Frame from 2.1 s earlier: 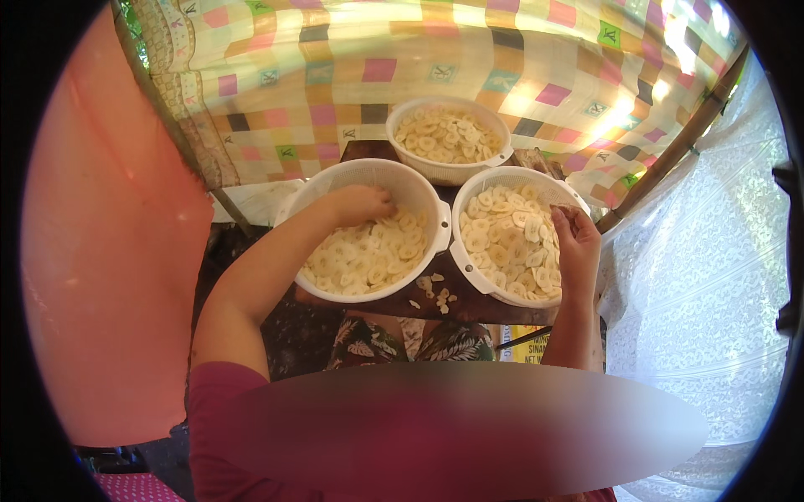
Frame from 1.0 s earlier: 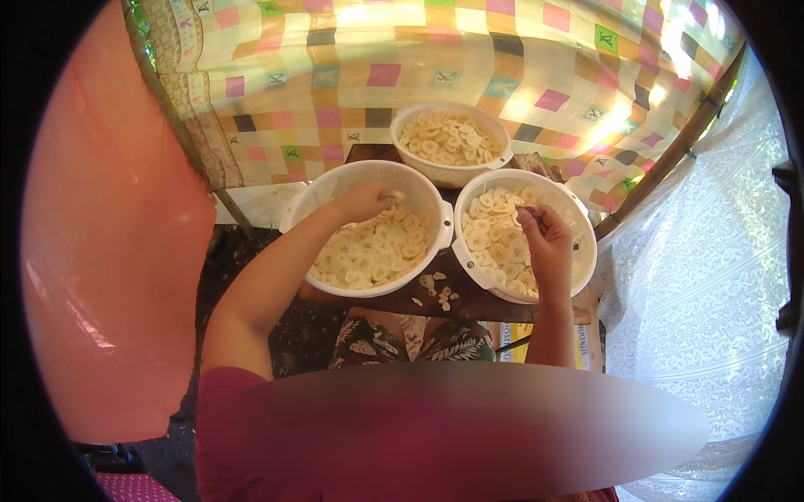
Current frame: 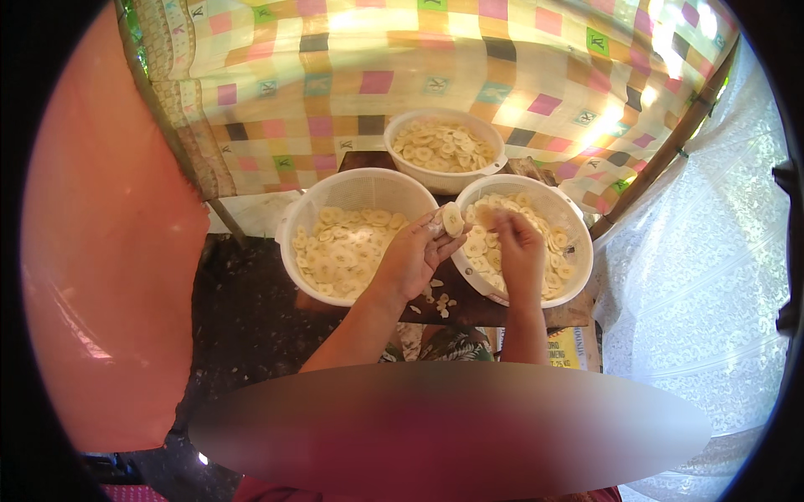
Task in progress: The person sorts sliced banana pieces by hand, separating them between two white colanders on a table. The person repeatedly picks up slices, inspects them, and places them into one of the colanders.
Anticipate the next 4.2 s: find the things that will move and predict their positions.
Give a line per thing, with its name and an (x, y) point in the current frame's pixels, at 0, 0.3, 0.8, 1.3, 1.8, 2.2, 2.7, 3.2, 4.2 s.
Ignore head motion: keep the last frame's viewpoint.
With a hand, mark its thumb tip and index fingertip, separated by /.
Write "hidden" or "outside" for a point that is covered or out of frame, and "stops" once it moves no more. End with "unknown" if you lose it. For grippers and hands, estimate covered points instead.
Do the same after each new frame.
bunch of banana slices: (451, 220) (449, 222) (451, 226) (458, 227) (451, 221) (503, 226) hidden hidden hidden
banana slice: hidden hidden hidden hidden (481, 212) (519, 205) (570, 190) hidden hidden
left hand: (439, 221)/(455, 209) (433, 221)/(450, 213) (436, 224)/(453, 216) (441, 222)/(454, 218) (437, 218)/(448, 215) (507, 225)/(506, 213) (510, 210)/(512, 201) (406, 206)/(418, 200) (411, 268)/(413, 240)
right hand: (493, 220)/(493, 212) (485, 227)/(488, 213) (465, 229)/(464, 221) (518, 189)/(519, 188) (492, 210)/(492, 203) (534, 201)/(532, 199) (577, 189)/(583, 183) (564, 197)/(566, 192) (544, 208)/(543, 203)

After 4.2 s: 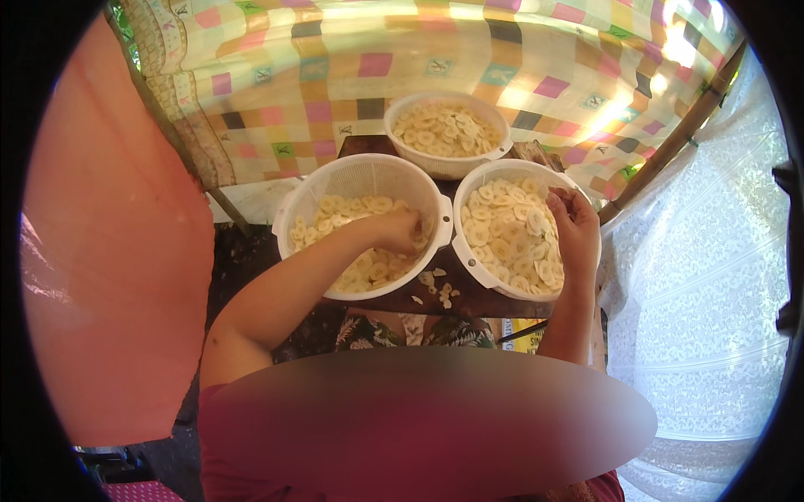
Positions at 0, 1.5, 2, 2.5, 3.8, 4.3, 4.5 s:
bunch of banana slices: (421, 233) (415, 225) (377, 206) (391, 211) (452, 208) (445, 203) (444, 201)
left hand: (413, 256)/(416, 227) (406, 212)/(417, 209) (358, 198)/(381, 188) (392, 203)/(405, 191) (445, 180)/(475, 187) (433, 181)/(465, 183) (430, 180)/(464, 180)
right hand: (551, 196)/(550, 191) (509, 202)/(507, 195) (404, 218)/(406, 196) (416, 206)/(420, 188) (496, 200)/(498, 184) (451, 226)/(456, 206) (450, 227)/(456, 209)

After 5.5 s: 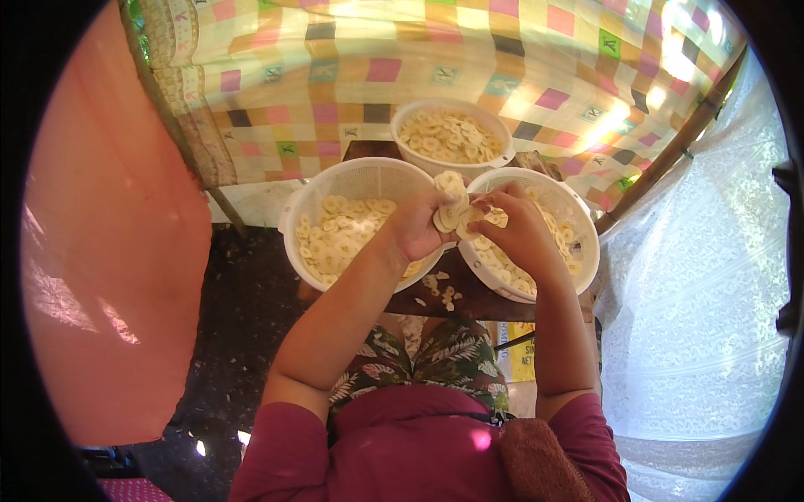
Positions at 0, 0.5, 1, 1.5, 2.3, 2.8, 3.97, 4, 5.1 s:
bunch of banana slices: (452, 203) (457, 199) (450, 190) (452, 191) (458, 196) (451, 190) (450, 201) (450, 200) (447, 188)
left hand: (453, 193)/(473, 181) (460, 223)/(472, 183) (457, 212)/(462, 173) (456, 213)/(461, 171) (472, 218)/(471, 181) (468, 211)/(464, 175) (436, 184)/(467, 180) (436, 184)/(468, 179) (443, 184)/(464, 175)
right hand: (477, 225)/(480, 204) (514, 215)/(523, 200) (479, 235)/(479, 219) (541, 198)/(541, 199) (512, 207)/(513, 197) (529, 195)/(532, 185) (454, 224)/(463, 201) (455, 224)/(463, 202) (471, 195)/(470, 188)

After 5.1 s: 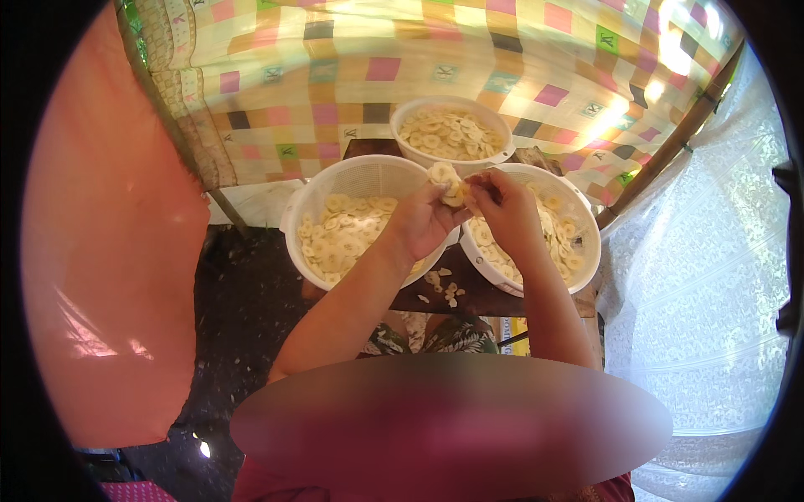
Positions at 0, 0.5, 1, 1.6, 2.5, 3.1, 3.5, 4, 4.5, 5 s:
bunch of banana slices: (448, 184) (450, 187) (457, 187) (459, 198) (470, 202) (470, 208) (473, 214) (471, 217) (467, 211) (473, 204)
left hand: (444, 180)/(465, 172) (441, 178)/(465, 173) (448, 180)/(476, 178) (469, 196)/(476, 191) (470, 199)/(489, 191) (472, 198)/(485, 194) (483, 213)/(493, 205) (474, 202)/(486, 197) (457, 192)/(473, 184) (462, 198)/(474, 178)
right hand: (472, 191)/(471, 184) (530, 180)/(532, 174) (470, 202)/(468, 185) (490, 193)/(489, 178) (479, 196)/(477, 184) (491, 190)/(493, 186) (525, 175)/(530, 168) (523, 175)/(525, 167) (515, 192)/(518, 186) (496, 208)/(495, 200)

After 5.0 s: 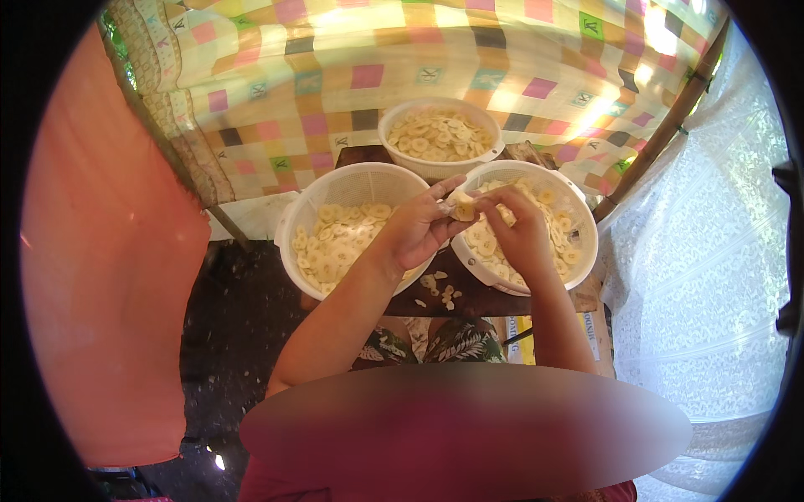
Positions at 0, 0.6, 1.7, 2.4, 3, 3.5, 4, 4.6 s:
bunch of banana slices: (462, 206) (448, 200) (466, 209) (466, 211) (472, 208) (473, 208) (478, 219) (481, 227)
left hand: (450, 201)/(462, 179) (457, 204)/(455, 179) (468, 206)/(475, 177) (461, 205)/(463, 187) (475, 208)/(471, 180) (466, 199)/(468, 174) (463, 211)/(460, 177) (472, 223)/(465, 173)
right hand: (486, 208)/(484, 199) (485, 209)/(491, 194) (482, 196)/(480, 194) (484, 214)/(489, 201) (526, 208)/(532, 206) (512, 221)/(516, 199) (483, 226)/(482, 203) (486, 241)/(488, 217)

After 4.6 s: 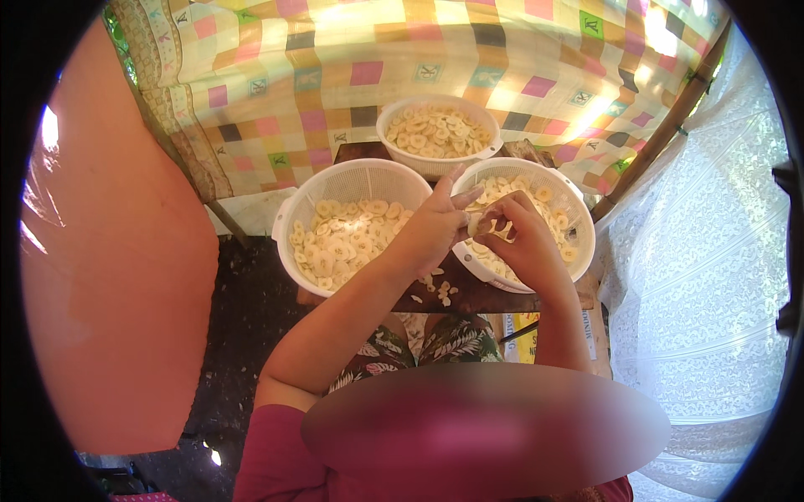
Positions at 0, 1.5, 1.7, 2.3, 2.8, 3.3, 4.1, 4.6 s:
bunch of banana slices: hidden hidden hidden hidden (340, 265) (358, 267) (357, 213) (344, 213)
left hand: (468, 219)/(462, 169) (399, 189)/(399, 177) (338, 255)/(354, 225) (323, 279)/(344, 258) (328, 281)/(346, 258) (347, 279)/(354, 261) (341, 214)/(346, 196) (311, 204)/(339, 190)
right hand: (483, 237)/(485, 213) (542, 209)/(548, 209) (521, 210)/(526, 208) (489, 217)/(492, 215) (486, 219)/(489, 218) (484, 217)/(487, 217) (406, 211)/(401, 204) (365, 225)/(362, 216)

